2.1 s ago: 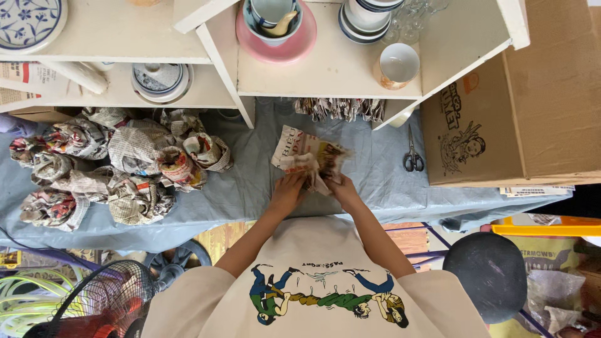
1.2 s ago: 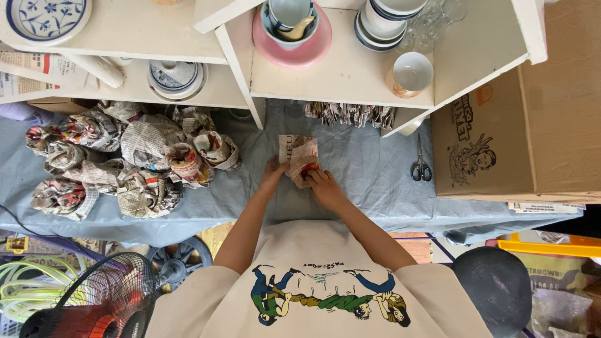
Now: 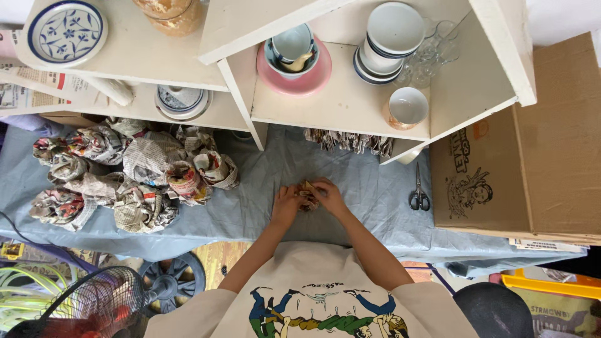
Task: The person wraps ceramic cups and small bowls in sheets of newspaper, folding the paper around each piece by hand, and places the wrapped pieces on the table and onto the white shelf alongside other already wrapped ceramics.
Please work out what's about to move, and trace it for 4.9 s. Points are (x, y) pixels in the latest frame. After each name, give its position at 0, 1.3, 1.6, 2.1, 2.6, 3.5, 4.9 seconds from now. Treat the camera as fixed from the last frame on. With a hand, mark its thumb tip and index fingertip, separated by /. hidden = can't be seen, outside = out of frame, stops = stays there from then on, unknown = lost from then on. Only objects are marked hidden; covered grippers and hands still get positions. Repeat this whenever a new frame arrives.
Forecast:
newspaper-wrapped ceramic with red and yellow print: (307, 195) (306, 169) (295, 169) (257, 175) (222, 190) (161, 196) (151, 203)
left hand: (301, 203)/(305, 201) (298, 169)/(294, 163) (298, 171)/(289, 158) (259, 175)/(249, 168) (223, 194)/(217, 186) (149, 199)/(141, 194) (134, 206)/(119, 208)
right hand: (310, 189)/(307, 182) (315, 171)/(315, 156) (306, 169)/(303, 152) (262, 175)/(258, 157) (228, 189)/(221, 176) (174, 216)/(148, 194) (371, 144)/(367, 137)

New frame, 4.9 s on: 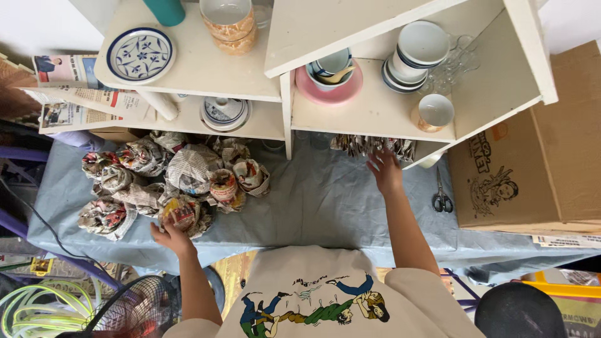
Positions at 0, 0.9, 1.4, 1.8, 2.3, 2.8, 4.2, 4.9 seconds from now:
newspaper sheet with dense black text: hidden (363, 152) (376, 154) (335, 179) (342, 196) (350, 207) (353, 203) (347, 207)
left hand: (164, 218)/(149, 220) (334, 184)/(332, 168) (358, 162)/(365, 149) (318, 193)/(320, 185) (332, 206)/(329, 194) (314, 189)/(320, 186) (292, 184)/(290, 189) (299, 197)/(293, 193)
right hand: (387, 153)/(383, 146) (374, 153)/(371, 147) (396, 137)/(388, 127) (382, 137)/(365, 151) (348, 201)/(345, 198) (395, 203)/(395, 199) (419, 193)/(430, 188) (400, 131)/(453, 114)

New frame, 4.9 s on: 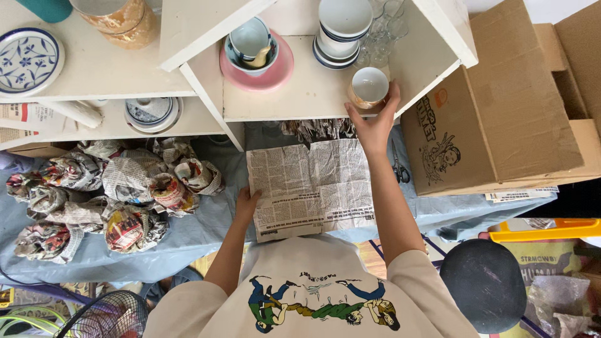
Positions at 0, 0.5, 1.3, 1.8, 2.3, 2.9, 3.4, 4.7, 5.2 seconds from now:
orange patterned cup with white inside: (368, 89) (364, 113) (302, 186) hidden hidden hidden hidden hidden hidden
newspaper sheet with dense black text: (313, 187) (310, 189) (311, 188) (320, 185) (319, 181) (310, 172) (310, 172) (319, 171) (313, 175)
left hand: (262, 184)/(257, 181) (263, 192)/(258, 184) (259, 202)/(256, 206) (286, 183)/(291, 182) (303, 205)/(304, 193) (298, 200)/(303, 195) (303, 205)/(297, 198) (295, 189)/(303, 176) (302, 195)/(301, 190)
right hand: (347, 105)/(396, 81) (348, 131)/(375, 98) (296, 200)/(310, 170) (346, 204)/(378, 192) (320, 211)/(319, 209) (311, 185)/(310, 180) (310, 194)/(310, 183) (300, 201)/(300, 194) (319, 191)/(330, 176)

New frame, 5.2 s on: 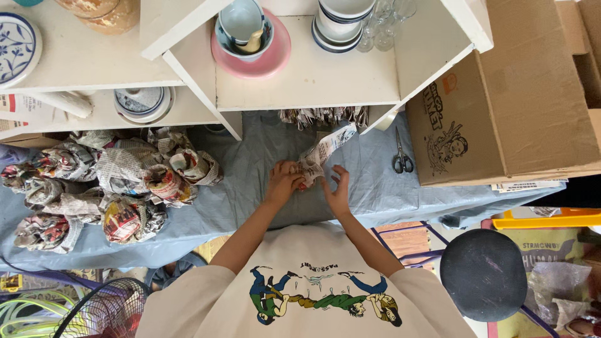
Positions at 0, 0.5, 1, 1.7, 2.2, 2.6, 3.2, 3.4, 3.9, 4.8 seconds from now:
newspaper sheet with dense black text: (315, 162) (310, 163) (301, 169) (300, 175) (305, 174) (299, 175) (300, 174) (299, 177) (270, 171) (211, 184)
left hand: (303, 183)/(302, 178) (299, 176)/(299, 164) (293, 164)/(295, 157) (302, 166)/(297, 150) (301, 172)/(299, 156) (295, 173)/(296, 163) (293, 170)/(291, 163) (294, 164)/(291, 151) (268, 174)/(263, 160) (222, 185)/(216, 175)
right hand: (320, 179)/(332, 163) (313, 164)/(311, 155) (302, 181)/(303, 172) (302, 174)/(314, 160) (302, 170)/(300, 160) (302, 170)/(303, 161) (303, 170)/(305, 158) (304, 171)/(305, 160) (279, 170)/(274, 151) (224, 198)/(208, 168)

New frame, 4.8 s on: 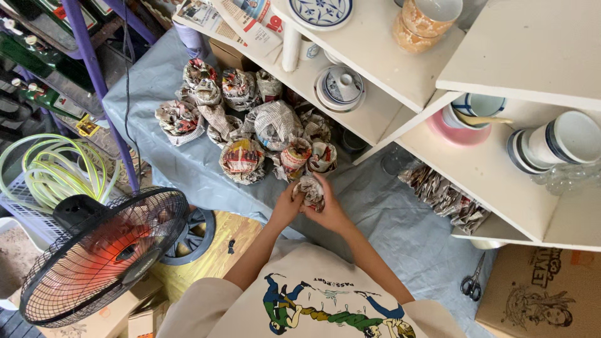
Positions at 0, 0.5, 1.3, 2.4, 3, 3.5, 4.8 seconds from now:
newspaper sheet with dense black text: (309, 192) (293, 196) (206, 146) (238, 126) stops
newspaper sheet with red headline and photos: hidden hidden hidden hidden hidden (420, 238) (403, 238)
left hand: (301, 194)/(300, 183) (295, 197)/(290, 186) (221, 144)/(213, 142) (273, 141)/(266, 123) (326, 199)/(332, 189) (350, 217)/(355, 220) (359, 211)/(362, 214)
right hand: (305, 209)/(313, 178) (292, 215)/(293, 178) (314, 199)/(315, 179) (371, 209)/(374, 201) (452, 201)/(444, 198) (407, 252)/(411, 246) (431, 269)/(452, 268)

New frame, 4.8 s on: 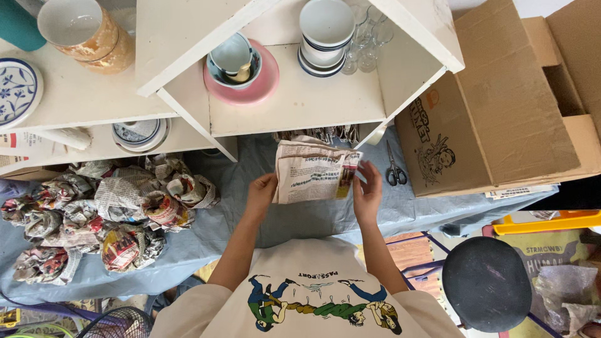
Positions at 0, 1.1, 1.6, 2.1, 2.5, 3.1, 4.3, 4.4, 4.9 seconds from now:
newspaper sheet with red headline and photos: (316, 172) (308, 181) (315, 180) (310, 187) stops
left hand: (276, 178)/(281, 177) (294, 191)/(266, 164) (260, 190)/(263, 195) (258, 202)/(236, 188) (291, 213)/(283, 190) (289, 213)/(282, 194) (279, 216)/(274, 199) (279, 212)/(271, 195) (275, 207)/(270, 195)
right hand: (353, 176)/(366, 163) (319, 191)/(320, 184) (371, 188)/(374, 184) (347, 201)/(363, 183) (314, 203)/(317, 181) (314, 175)/(316, 164) (252, 150)/(251, 141) (247, 148)/(244, 125) (251, 137)/(243, 120)

